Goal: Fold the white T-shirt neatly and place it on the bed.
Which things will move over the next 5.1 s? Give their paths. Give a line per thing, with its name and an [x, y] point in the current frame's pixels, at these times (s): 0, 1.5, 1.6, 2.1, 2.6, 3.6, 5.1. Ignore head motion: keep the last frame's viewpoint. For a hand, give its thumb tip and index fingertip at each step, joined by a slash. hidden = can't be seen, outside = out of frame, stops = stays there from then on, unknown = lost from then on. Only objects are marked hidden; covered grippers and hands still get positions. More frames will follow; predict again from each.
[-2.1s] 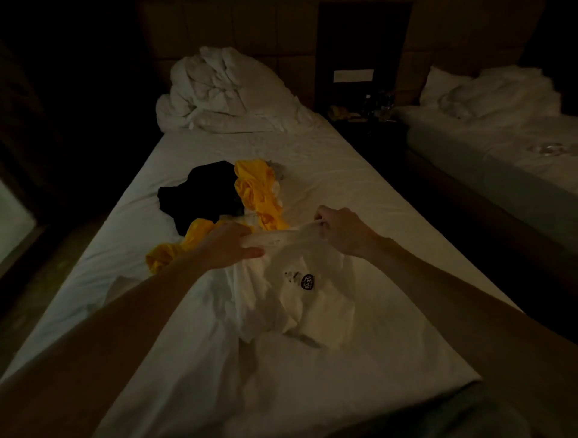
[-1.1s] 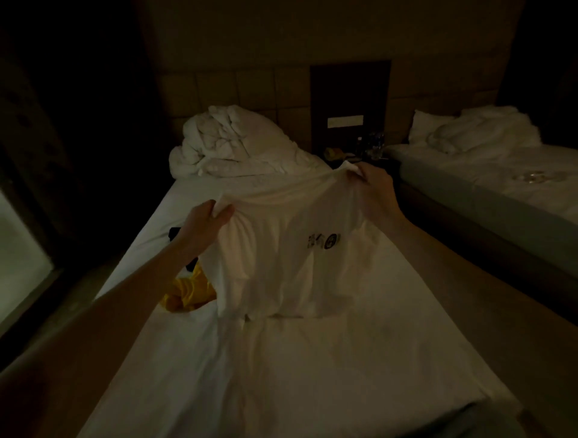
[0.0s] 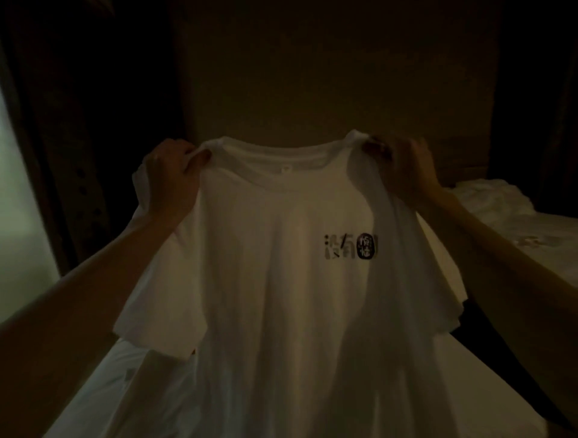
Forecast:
white T-shirt with chest logo: [294, 294] [294, 423] [292, 423] [313, 412] [311, 416] [311, 411] [304, 369]
left hand: [205, 146]/[194, 155] [219, 336]/[208, 333] [215, 327]/[212, 326] [269, 296]/[265, 300] [266, 320]/[266, 323] outside/[248, 432] [285, 428]/[290, 415]
right hand: [367, 144]/[365, 144] [339, 323]/[348, 317] [344, 322]/[358, 321] [352, 298]/[356, 301] [317, 300]/[318, 294] outside/[384, 431] [352, 391]/[346, 401]

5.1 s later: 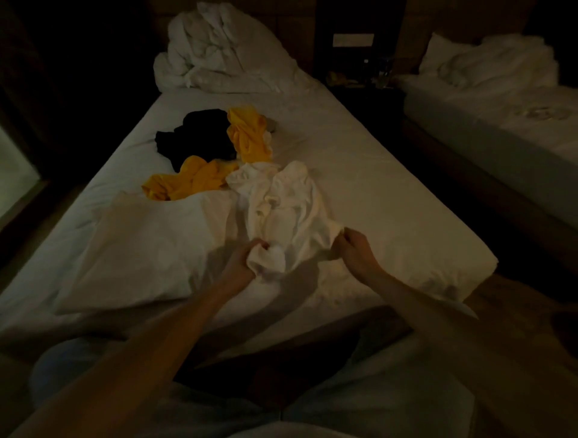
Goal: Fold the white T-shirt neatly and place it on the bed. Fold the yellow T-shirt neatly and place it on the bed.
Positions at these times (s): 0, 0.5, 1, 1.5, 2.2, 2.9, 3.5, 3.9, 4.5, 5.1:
white T-shirt with chest logo: [285, 221] [273, 191] [283, 212] [281, 196] [235, 143] [153, 246] [175, 255] stops
yellow T-shirt with blue print: [190, 180] [190, 180] [190, 180] [190, 180] [190, 180] [190, 180] [190, 180] [198, 177] [212, 167] [270, 156]
left hand: [265, 260]/[270, 250] [238, 162]/[232, 167] [245, 174]/[235, 173] [241, 160]/[235, 160] [171, 104]/[165, 106] [99, 190]/[96, 185] [135, 191]/[132, 170] [191, 192]/[190, 185] [208, 171]/[198, 143] [233, 107]/[233, 120]
right hand: [334, 231]/[327, 239] [320, 147]/[318, 158] [298, 169]/[304, 170] [300, 149]/[300, 148] [290, 88]/[287, 78] [202, 189]/[201, 182] [225, 185]/[225, 183] [231, 181]/[226, 163] [225, 145]/[223, 143] [303, 115]/[301, 130]

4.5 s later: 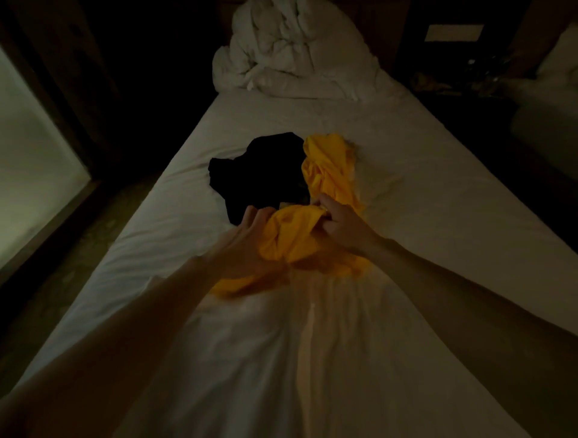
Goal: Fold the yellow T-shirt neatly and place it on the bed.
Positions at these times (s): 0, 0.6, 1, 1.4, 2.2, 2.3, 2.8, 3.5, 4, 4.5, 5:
yellow T-shirt with blue print: [291, 248] [425, 298] [470, 333] [507, 356] [388, 358] [381, 361] [450, 360] outside hidden outside [417, 288]
left hand: [288, 267]/[273, 208] [374, 205]/[374, 235] [414, 300]/[412, 265] [513, 357]/[476, 288] [396, 310]/[369, 314] [354, 311]/[346, 323] [391, 285]/[379, 285] unknown
right hand: [316, 220]/[310, 214] [525, 234]/[519, 268] outside outside [468, 276]/[490, 307] [472, 266]/[471, 270] outside unknown

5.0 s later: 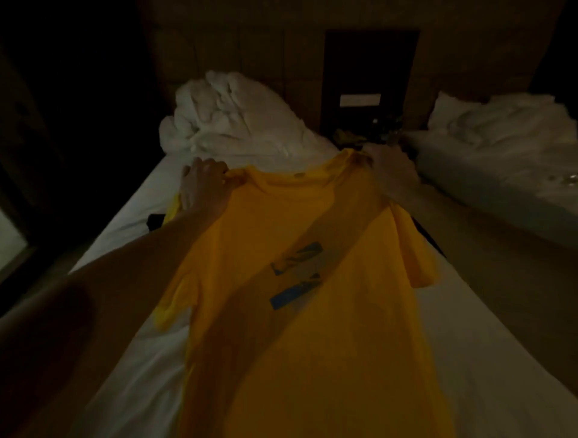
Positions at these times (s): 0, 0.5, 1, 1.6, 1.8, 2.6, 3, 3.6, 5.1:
yellow T-shirt with blue print: [307, 303] [302, 342] [305, 351] [315, 349] [320, 350] [319, 394] [321, 424] outside [313, 403]
left hand: [242, 171]/[225, 177] [254, 253]/[241, 251] [206, 289]/[198, 288] [264, 245]/[262, 244] [261, 254]/[263, 254] [252, 381]/[243, 356] outside outside [251, 433]/[255, 409]
right hand: [362, 154]/[358, 154] [325, 245]/[328, 245] [343, 269]/[354, 254] [370, 269]/[379, 273] [368, 256]/[372, 257] [366, 338]/[366, 322] [408, 428]/[425, 407] outside [416, 396]/[418, 408]

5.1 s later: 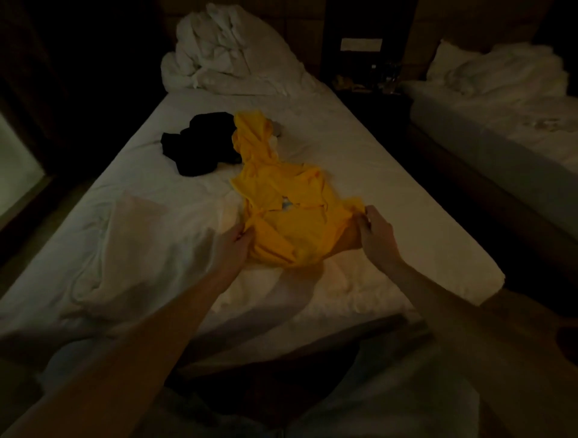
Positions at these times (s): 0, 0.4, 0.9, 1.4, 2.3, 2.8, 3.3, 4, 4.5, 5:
yellow T-shirt with blue print: [291, 217] [293, 209] [293, 228] [293, 225] [284, 171] [196, 204] [187, 259] [199, 272] stops
left hand: [251, 228]/[254, 221] [237, 174]/[241, 167] [243, 164]/[243, 165] [254, 160]/[254, 162] [206, 109]/[208, 113] [49, 130]/[46, 132] [96, 188]/[99, 190] [178, 228]/[174, 212] [201, 194]/[196, 176] [244, 170]/[237, 155]
right hand: [357, 213]/[358, 223] [339, 155]/[337, 159] [317, 153]/[317, 158] [309, 161]/[310, 162] [335, 96]/[340, 91] [237, 124]/[243, 118] [209, 184]/[216, 183] [191, 229]/[193, 209] [230, 184]/[238, 167] [260, 171]/[256, 153]

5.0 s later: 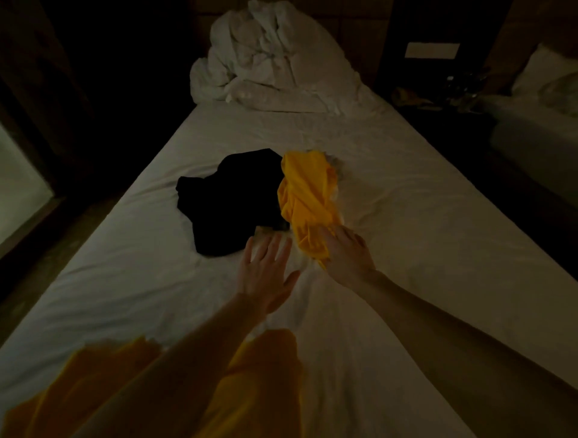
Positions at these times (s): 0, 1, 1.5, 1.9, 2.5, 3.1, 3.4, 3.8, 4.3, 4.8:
yellow T-shirt: [310, 200] [333, 331] outside outside outside outside outside hidden hidden hidden
left hand: [301, 267]/[289, 235] [311, 273]/[337, 249] [262, 337]/[276, 311] outside/[472, 428] [430, 402]/[398, 374] [407, 418]/[410, 379] unknown
right hand: [324, 258]/[318, 227] [352, 319]/[345, 303] [466, 362]/[454, 401] [463, 391]/[468, 432] [531, 371]/[495, 362] outside unknown

